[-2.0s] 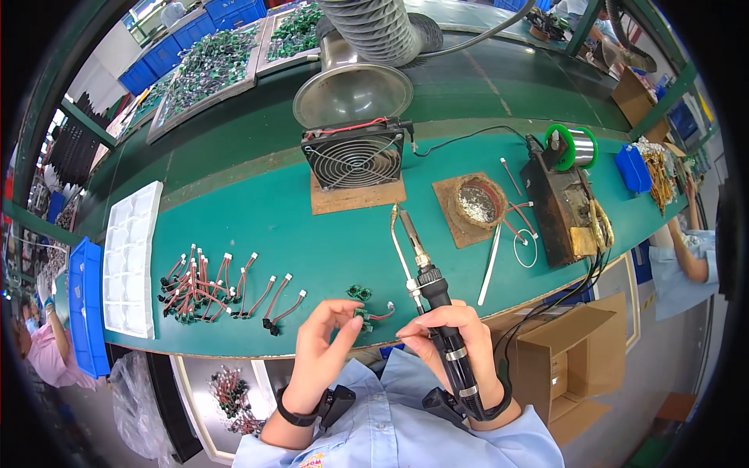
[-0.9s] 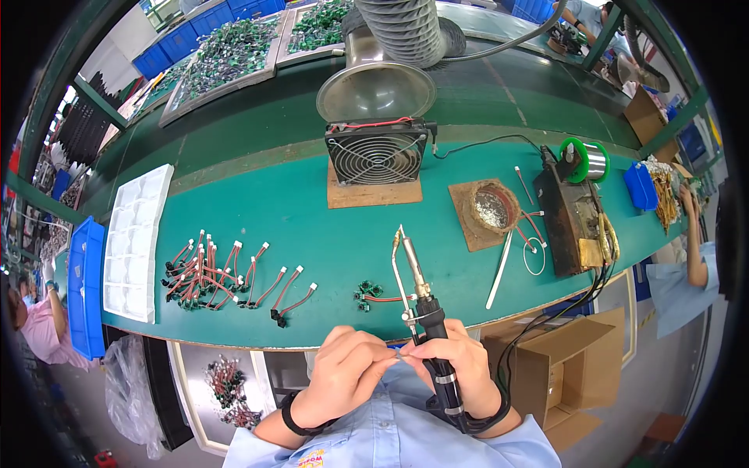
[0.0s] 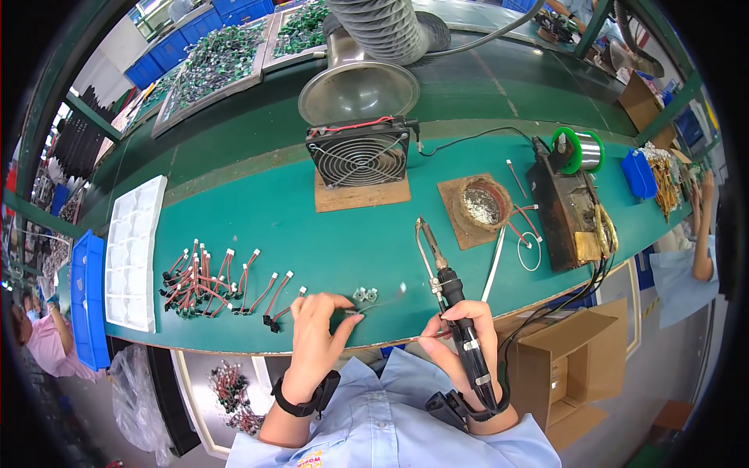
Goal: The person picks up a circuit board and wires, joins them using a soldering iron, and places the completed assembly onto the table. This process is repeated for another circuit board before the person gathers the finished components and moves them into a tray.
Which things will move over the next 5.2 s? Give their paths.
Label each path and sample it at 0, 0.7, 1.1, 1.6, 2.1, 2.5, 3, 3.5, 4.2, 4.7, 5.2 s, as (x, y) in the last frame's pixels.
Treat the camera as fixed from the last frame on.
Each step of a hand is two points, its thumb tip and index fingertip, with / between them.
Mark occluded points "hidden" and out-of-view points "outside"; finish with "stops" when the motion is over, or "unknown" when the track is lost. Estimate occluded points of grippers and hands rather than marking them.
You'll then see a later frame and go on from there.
black soldering iron with solder feed tube: (454, 298) (419, 306) (407, 313) (408, 315) (411, 312) (411, 312) (411, 313) (412, 313) (415, 314) (414, 312) (443, 304)
small green circuit board with red lead: (353, 311) (373, 344) (381, 348) (392, 347) (400, 344) (401, 344) (407, 343) (410, 344) (415, 344) (418, 344) (402, 338)
red and black wire with white connector: (431, 336) (404, 352) (396, 363) (398, 364) (401, 363) (401, 363) (401, 363) (402, 363) (404, 364) (404, 362) (412, 344)
left hand: (352, 319)/(345, 302) (355, 341)/(368, 327) (351, 349)/(366, 338) (356, 346)/(365, 336) (358, 345)/(368, 335) (358, 345)/(370, 333) (357, 349)/(370, 334) (358, 350)/(368, 335) (360, 349)/(369, 334) (360, 351)/(369, 338) (363, 345)/(368, 334)
right hand: (419, 344)/(444, 314) (388, 364)/(412, 327) (379, 368)/(400, 341) (379, 370)/(403, 342) (381, 370)/(404, 340) (381, 370)/(405, 340) (381, 371)/(407, 341) (383, 371)/(407, 341) (387, 372)/(403, 344) (386, 368)/(410, 339) (398, 354)/(427, 330)

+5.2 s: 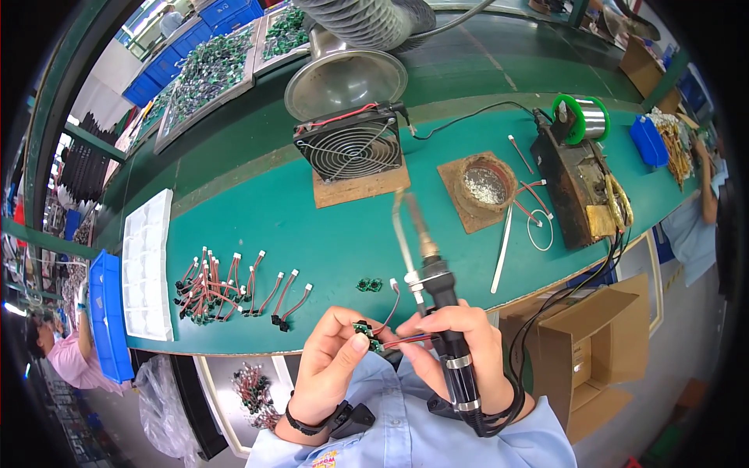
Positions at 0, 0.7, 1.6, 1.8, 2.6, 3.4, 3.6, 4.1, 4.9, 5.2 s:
black soldering iron with solder feed tube: (442, 295) (440, 376) (441, 375) (441, 375) (454, 384) (513, 267) (515, 270) (525, 281) (570, 149) (567, 162)
small green circuit board with red lead: (371, 338) (320, 310) (325, 315) (326, 315) (308, 313) (302, 355) (356, 332) (271, 317) (252, 307) (252, 307)
red and black wire with white connector: (412, 338) (353, 293) (353, 292) (354, 291) (340, 288) (356, 353) (384, 326) (296, 303) (264, 284) (264, 284)
left hand: (362, 342)/(368, 329) (331, 314)/(327, 311) (344, 319)/(330, 319) (345, 320)/(331, 320) (322, 317)/(318, 313) (314, 353)/(314, 343) (356, 337)/(358, 326) (283, 326)/(274, 314) (254, 337)/(249, 327) (262, 338)/(258, 327)
right hand: (399, 349)/(424, 324) (423, 404)/(436, 374) (425, 401)/(437, 374) (425, 402)/(440, 374) (437, 405)/(452, 379) (497, 274)/(514, 245) (497, 276)/(513, 248) (506, 288)/(529, 265) (592, 168)/(573, 155) (575, 182)/(557, 169)

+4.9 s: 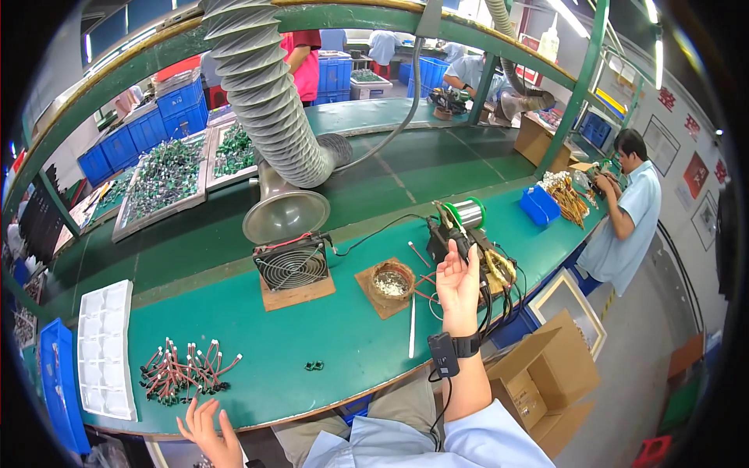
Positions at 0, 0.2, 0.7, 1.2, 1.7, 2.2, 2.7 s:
left hand: (223, 414)/(217, 406) (231, 414)/(226, 405) (228, 412)/(226, 407) (240, 415)/(235, 408) (224, 417)/(196, 396) (197, 387)/(173, 366) (192, 393)/(181, 393)
right hand: (475, 247)/(459, 242) (462, 261)/(448, 255) (413, 384)/(411, 374) (403, 372)/(398, 362) (271, 404)/(269, 389) (199, 385)/(220, 355) (185, 385)/(187, 365)

